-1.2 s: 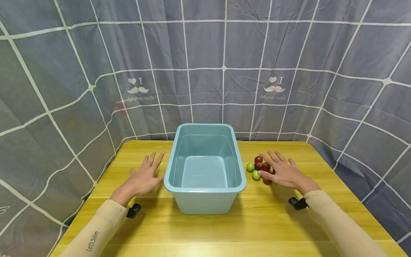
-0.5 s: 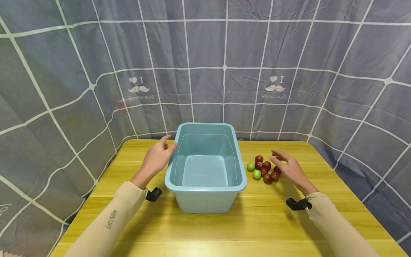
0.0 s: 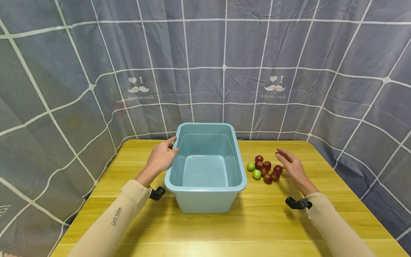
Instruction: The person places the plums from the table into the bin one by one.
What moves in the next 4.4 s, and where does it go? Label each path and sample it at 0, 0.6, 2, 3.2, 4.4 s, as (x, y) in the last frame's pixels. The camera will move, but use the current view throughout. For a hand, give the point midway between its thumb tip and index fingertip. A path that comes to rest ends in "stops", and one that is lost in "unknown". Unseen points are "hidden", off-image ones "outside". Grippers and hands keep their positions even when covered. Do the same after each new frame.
right hand: (276, 151) (284, 155) (279, 162) stops

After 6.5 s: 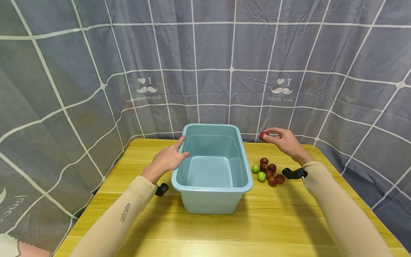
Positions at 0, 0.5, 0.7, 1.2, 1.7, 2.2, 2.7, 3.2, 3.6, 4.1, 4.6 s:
dark red plum: (264, 136) (249, 129) (244, 127) (227, 126) (212, 131) (208, 142) (212, 145) (222, 162) stops
right hand: (262, 135) (246, 128) (241, 126) (225, 126) (211, 133) (207, 143) (211, 147) (213, 143) (218, 141) (233, 140) (253, 143)

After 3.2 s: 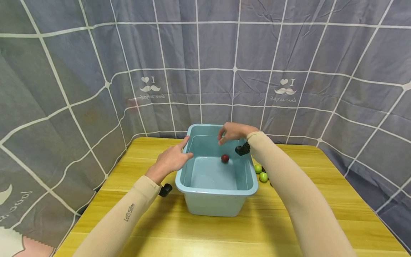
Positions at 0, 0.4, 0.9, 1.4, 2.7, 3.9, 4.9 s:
right hand: (217, 143) (222, 141) (237, 139) (257, 143) (279, 164) (280, 176) (280, 177)

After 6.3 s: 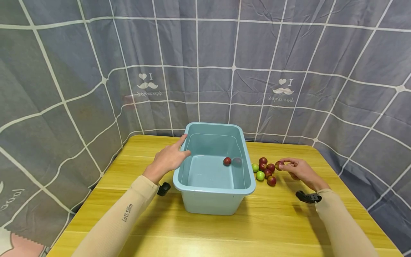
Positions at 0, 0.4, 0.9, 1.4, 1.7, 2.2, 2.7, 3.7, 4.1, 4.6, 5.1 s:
dark red plum: (279, 166) (278, 158) (269, 146) (257, 137) (246, 135) (231, 133) (221, 135) (215, 155) stops
right hand: (277, 165) (276, 158) (267, 146) (254, 137) (244, 134) (227, 133) (218, 137) (214, 138) (218, 137) (234, 136) (249, 138)

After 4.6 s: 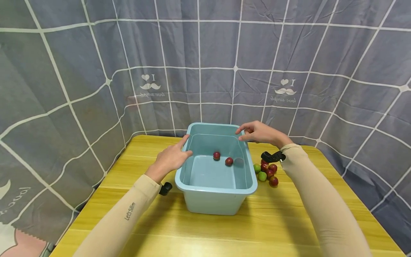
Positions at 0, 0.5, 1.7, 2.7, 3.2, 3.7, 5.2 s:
right hand: (235, 136) (251, 138) (269, 152) (274, 162) (274, 164) stops

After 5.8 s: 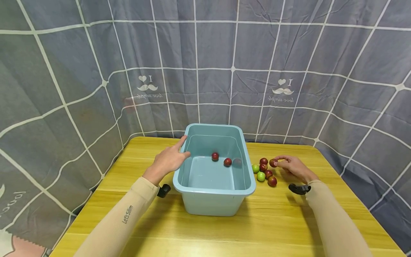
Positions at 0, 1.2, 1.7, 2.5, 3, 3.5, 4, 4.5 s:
dark red plum: (273, 163) (263, 144) (253, 136) (228, 133) (216, 139) (215, 145) (214, 166) (214, 166)
right hand: (272, 162) (262, 143) (251, 135) (226, 133) (213, 140) (212, 143) (219, 139) (241, 139)

